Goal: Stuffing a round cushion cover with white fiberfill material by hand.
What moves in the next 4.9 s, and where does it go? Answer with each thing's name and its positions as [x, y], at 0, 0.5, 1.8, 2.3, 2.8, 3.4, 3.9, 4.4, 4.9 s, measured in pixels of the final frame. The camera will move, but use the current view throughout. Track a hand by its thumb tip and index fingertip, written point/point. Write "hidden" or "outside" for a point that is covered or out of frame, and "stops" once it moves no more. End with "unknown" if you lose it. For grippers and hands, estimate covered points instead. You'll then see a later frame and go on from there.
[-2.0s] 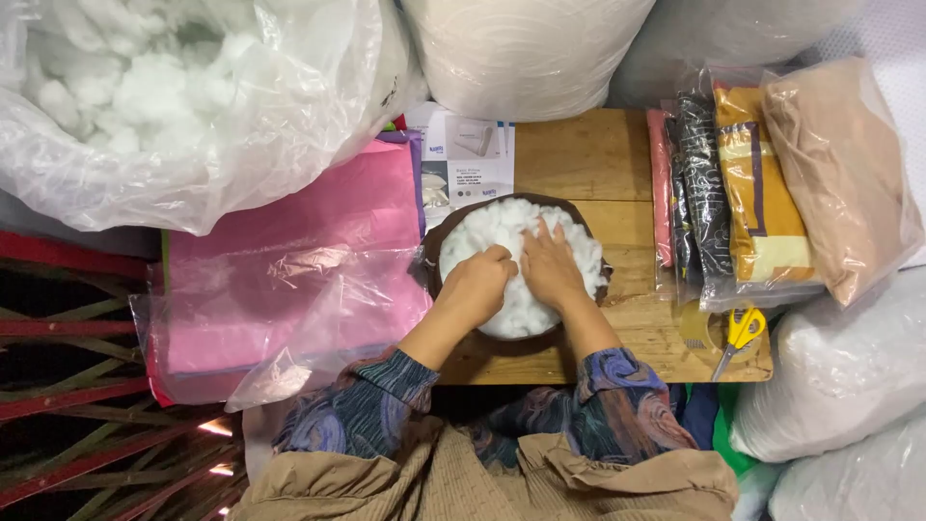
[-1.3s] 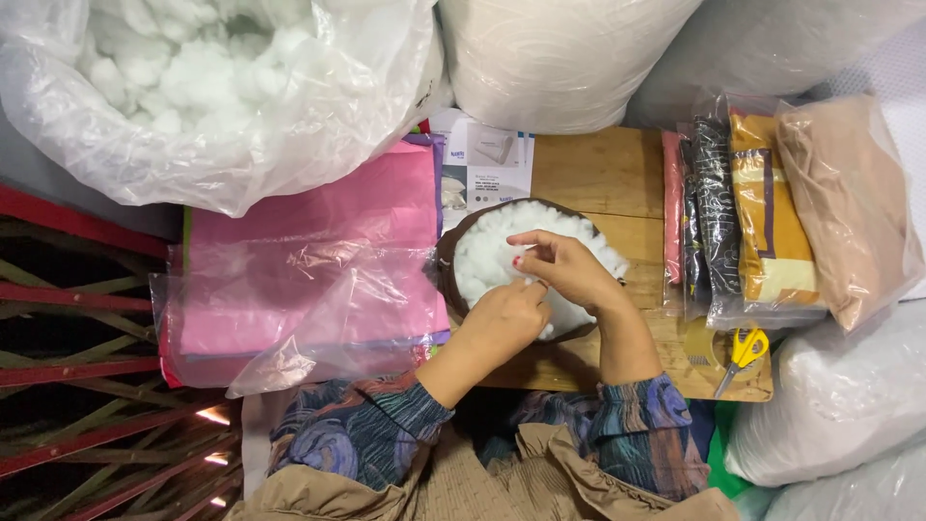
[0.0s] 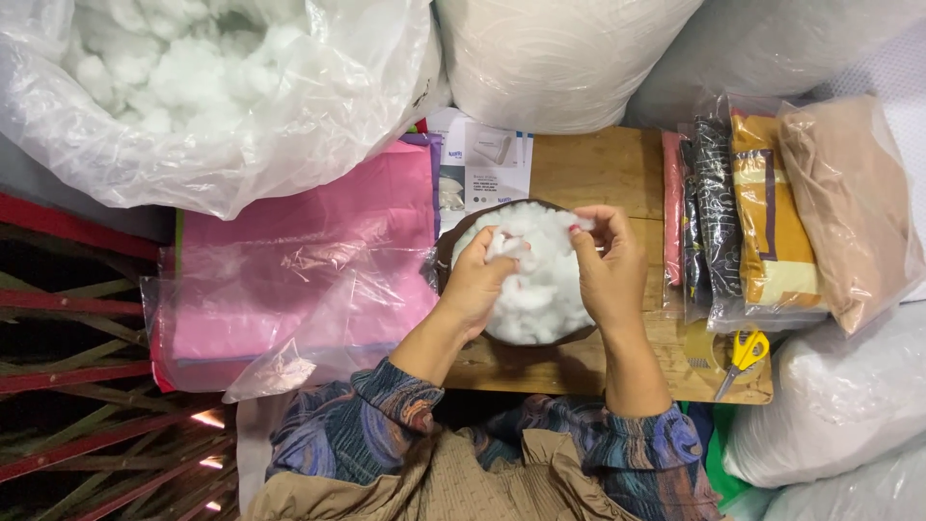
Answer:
white fiberfill tuft: [535, 243] [527, 263] [591, 221] [595, 222] [535, 245] [609, 236] [620, 257] hidden hidden
left hand: [513, 266]/[517, 236] [520, 287]/[516, 263] [511, 275]/[516, 253] [510, 244]/[514, 246] [521, 249]/[524, 253] [507, 250]/[494, 261] [519, 275]/[523, 249] [510, 268]/[522, 245] [515, 268]/[527, 247]
right hand: [578, 233]/[579, 212] [513, 285]/[515, 232] [596, 222]/[601, 201] [592, 224]/[598, 202] [522, 262]/[538, 213] [616, 242]/[620, 220] [619, 267]/[617, 254] [551, 288]/[565, 258] [593, 266]/[588, 245]

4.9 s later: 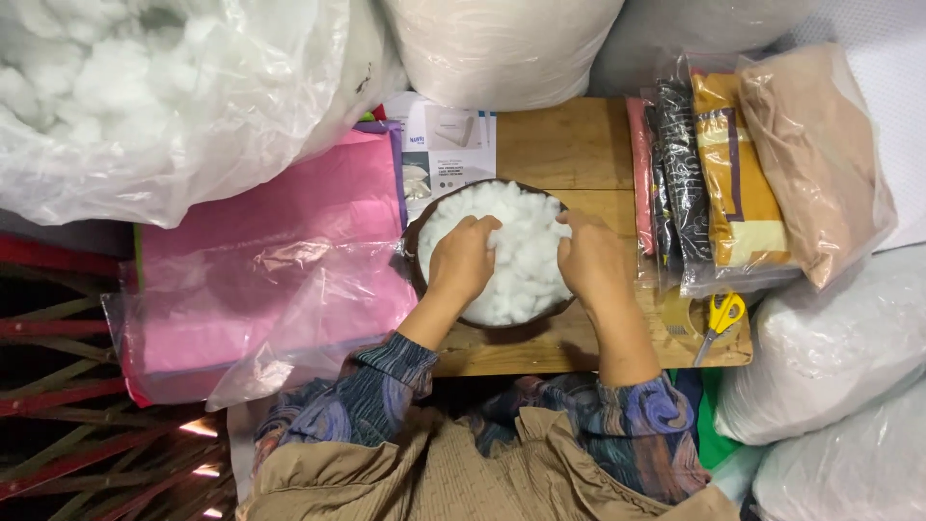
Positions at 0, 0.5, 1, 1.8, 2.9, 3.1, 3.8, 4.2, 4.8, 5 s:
white fiberfill tuft: hidden hidden hidden [484, 241] [501, 243] [526, 232] [570, 206] [611, 194] [556, 219] [563, 219]
left hand: [486, 249]/[498, 227] [454, 252]/[458, 228] [478, 263]/[487, 231] [485, 257]/[490, 240] [478, 258]/[476, 215] [477, 265]/[473, 213] [487, 243]/[493, 233] [463, 240]/[471, 206] [508, 250]/[508, 218] [498, 242]/[505, 234]
right hand: [566, 240]/[560, 220] [499, 247]/[517, 215] [542, 228]/[563, 204] [498, 252]/[499, 207] [493, 259]/[485, 234] [510, 243]/[511, 229] [559, 197]/[557, 193] [621, 177]/[617, 174] [564, 195]/[560, 194] [577, 192]/[571, 193]

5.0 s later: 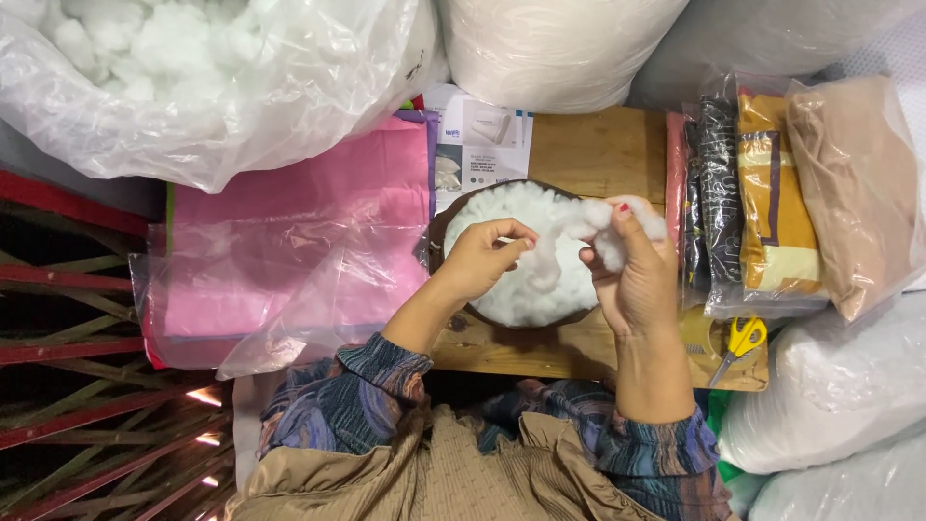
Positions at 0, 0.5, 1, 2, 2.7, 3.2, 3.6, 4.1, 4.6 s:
white fiberfill tuft: [605, 229] [614, 225] [719, 224] [587, 240] hidden hidden hidden hidden hidden
left hand: [530, 246]/[538, 239] [525, 258]/[531, 241] [485, 234]/[491, 225] [486, 213]/[486, 205] [518, 299]/[509, 278] [523, 281]/[515, 272] [500, 274]/[500, 231] [502, 282]/[492, 242] [527, 267]/[527, 227]
right hand: [622, 203]/[615, 203] [624, 199]/[621, 199] [743, 197]/[735, 199] [565, 253]/[567, 246] [543, 263]/[561, 232] [541, 270]/[562, 236] [510, 263]/[512, 222] [508, 273]/[515, 234] [564, 235]/[585, 209]

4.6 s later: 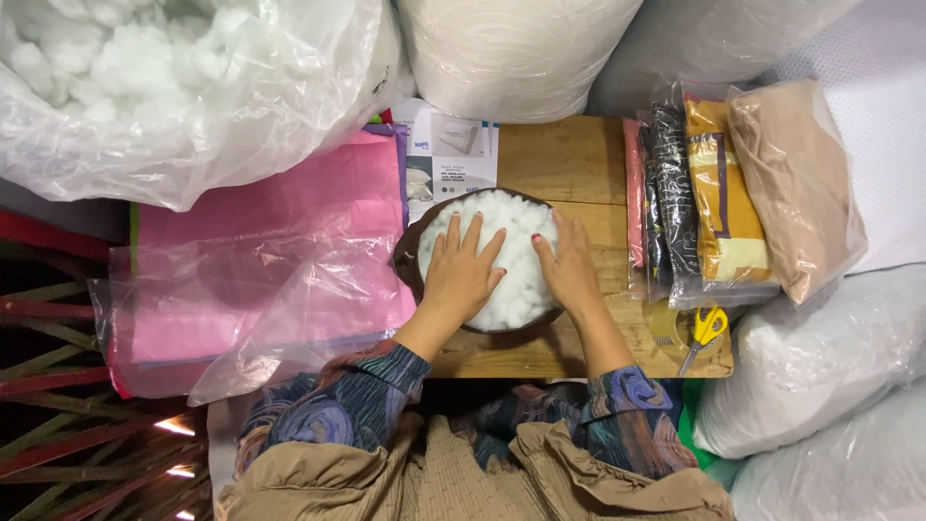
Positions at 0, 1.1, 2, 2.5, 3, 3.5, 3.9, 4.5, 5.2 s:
left hand: [502, 270]/[500, 232] [500, 315]/[517, 247] [492, 271]/[490, 218] [482, 265]/[485, 234] [478, 292]/[482, 251] [491, 257]/[489, 226] [396, 161]/[386, 125] [213, 97]/[187, 53] [34, 10]/outside
right hand: [536, 238]/[555, 212] [580, 301]/[554, 234] [519, 242]/[512, 212] [520, 249]/[511, 219] [518, 296]/[505, 251] [504, 268]/[505, 231] [408, 206]/[393, 187] [240, 61]/[239, 61] outside

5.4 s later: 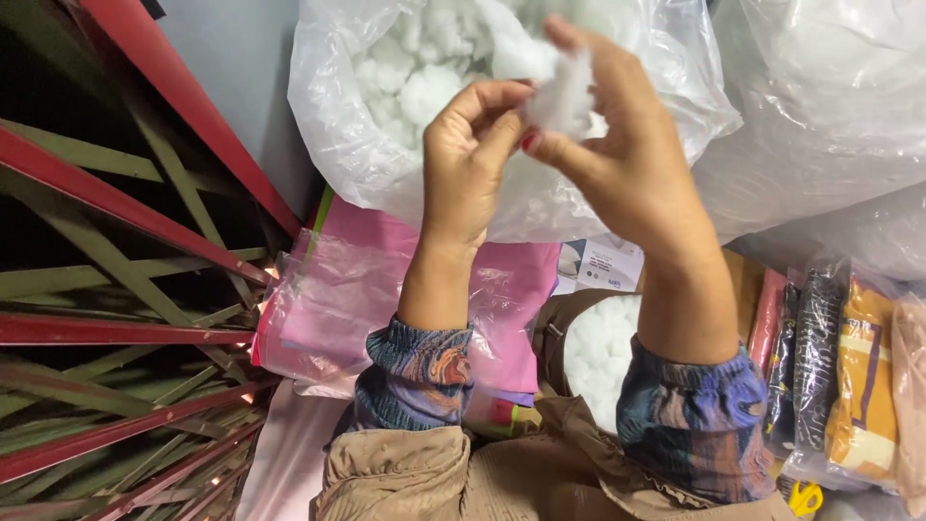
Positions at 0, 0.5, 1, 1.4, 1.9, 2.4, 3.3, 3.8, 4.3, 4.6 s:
white fiberfill clump: [553, 87] [624, 104] [626, 121] [655, 118] [867, 244] [725, 391] [684, 371] [665, 377] [662, 388] [670, 383]
left hand: [526, 114]/[531, 97] [544, 146]/[534, 43] [545, 144]/[561, 91] [554, 149]/[568, 87] [525, 145]/[551, 44] [704, 374]/[692, 327] [642, 386]/[644, 356] [650, 380]/[641, 355] [646, 395]/[661, 371] [644, 380]/[650, 357]
right hand: [526, 151]/[554, 28] [588, 92]/[596, 72] [548, 117]/[568, 46] [609, 103]/[618, 85] [857, 238]/[841, 205] [689, 377]/[688, 340] [713, 378]/[713, 345] [692, 376]/[694, 358] [679, 388]/[679, 356] [705, 382]/[709, 360]

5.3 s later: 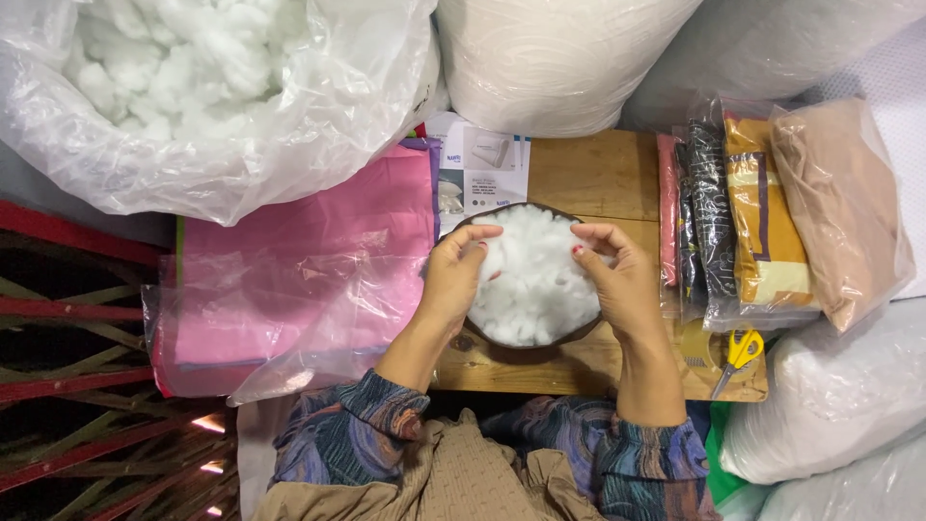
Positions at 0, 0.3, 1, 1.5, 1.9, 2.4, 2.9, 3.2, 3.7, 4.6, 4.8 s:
white fiberfill clump: [530, 260] [515, 255] [524, 259] [515, 252] [498, 251] hidden hidden hidden hidden hidden hidden
left hand: [484, 252]/[500, 228] [481, 250]/[485, 219] [497, 263]/[499, 233] [488, 256]/[491, 225] [473, 247]/[475, 215] [469, 247]/[472, 214] [475, 259]/[484, 231] [487, 276]/[503, 252] [477, 285]/[493, 264] [523, 291]/[515, 232] [512, 283]/[510, 240]
right hand: [574, 254]/[578, 229] [554, 282]/[541, 246] [580, 279]/[569, 228] [544, 255]/[553, 220] [543, 275]/[526, 247] [486, 275]/[500, 237] [497, 270]/[509, 243] [583, 244]/[579, 225] [526, 255]/[536, 233] [569, 258]/[571, 246] [598, 249]/[595, 245]

